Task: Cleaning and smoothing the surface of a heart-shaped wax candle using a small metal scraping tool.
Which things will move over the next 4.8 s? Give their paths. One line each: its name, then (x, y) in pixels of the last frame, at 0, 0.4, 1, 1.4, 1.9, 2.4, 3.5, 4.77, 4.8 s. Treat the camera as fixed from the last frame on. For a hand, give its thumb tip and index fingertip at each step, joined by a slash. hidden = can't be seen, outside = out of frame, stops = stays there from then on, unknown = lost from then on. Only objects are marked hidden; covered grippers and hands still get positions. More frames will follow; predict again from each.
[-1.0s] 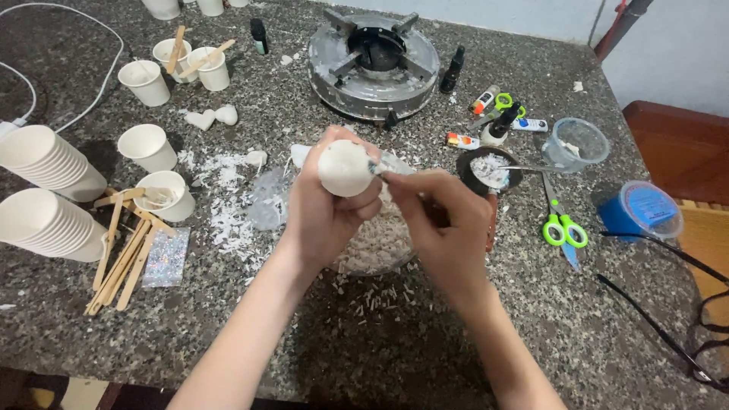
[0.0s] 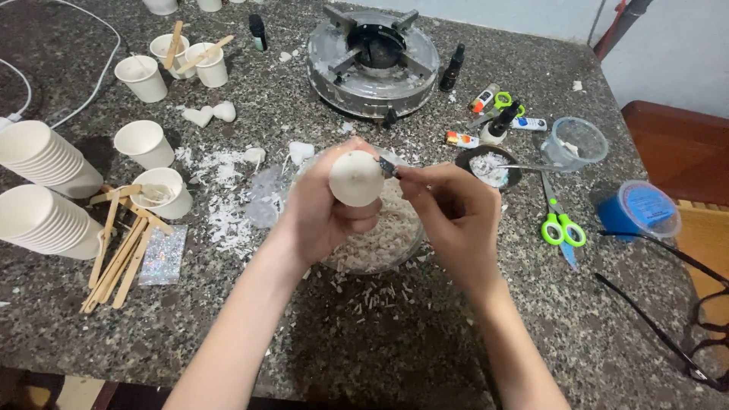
white wax candle: (357, 178) (345, 180) (348, 190) (362, 208) (352, 165) (359, 175) (359, 180) (354, 184) (352, 183)
small metal scraping blade: (388, 170) (377, 186) (379, 192) (383, 182) (351, 191) (348, 196) (356, 193) (373, 167) (373, 167)
left hand: (361, 143)/(372, 171) (354, 143)/(373, 170) (361, 152)/(376, 177) (377, 169)/(395, 196) (330, 126)/(362, 148) (334, 139)/(367, 172) (330, 155)/(360, 180) (315, 153)/(353, 171) (312, 150)/(351, 168)
right hand: (404, 178)/(397, 175) (389, 193)/(386, 189) (392, 197)/(387, 194) (398, 189)/(393, 187) (374, 196)/(366, 196) (371, 197)/(364, 198) (372, 201)/(367, 195) (386, 188)/(379, 177) (388, 186)/(381, 176)

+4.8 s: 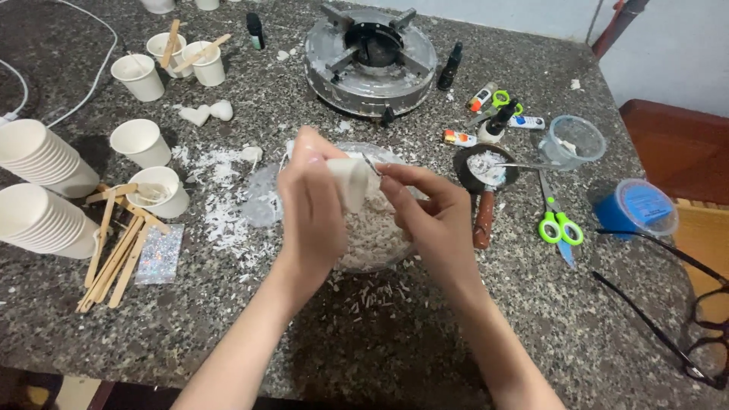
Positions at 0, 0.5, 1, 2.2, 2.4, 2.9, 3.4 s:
white wax candle: (350, 181) (326, 154) (328, 163) (336, 167) (333, 166) (340, 170) (348, 175)
small metal scraping blade: (371, 165) (353, 179) (340, 190) (347, 187) (346, 186) (352, 181) (376, 172)
left hand: (309, 148)/(349, 166) (293, 119)/(331, 132) (294, 132)/(333, 140) (305, 135)/(343, 146) (305, 133)/(343, 146) (314, 136)/(350, 151) (337, 140)/(354, 162)
right hand: (386, 184)/(379, 173) (368, 192)/(365, 180) (359, 195)/(354, 190) (365, 195)/(357, 189) (368, 187)/(362, 184) (369, 186)/(366, 181) (396, 181)/(388, 178)

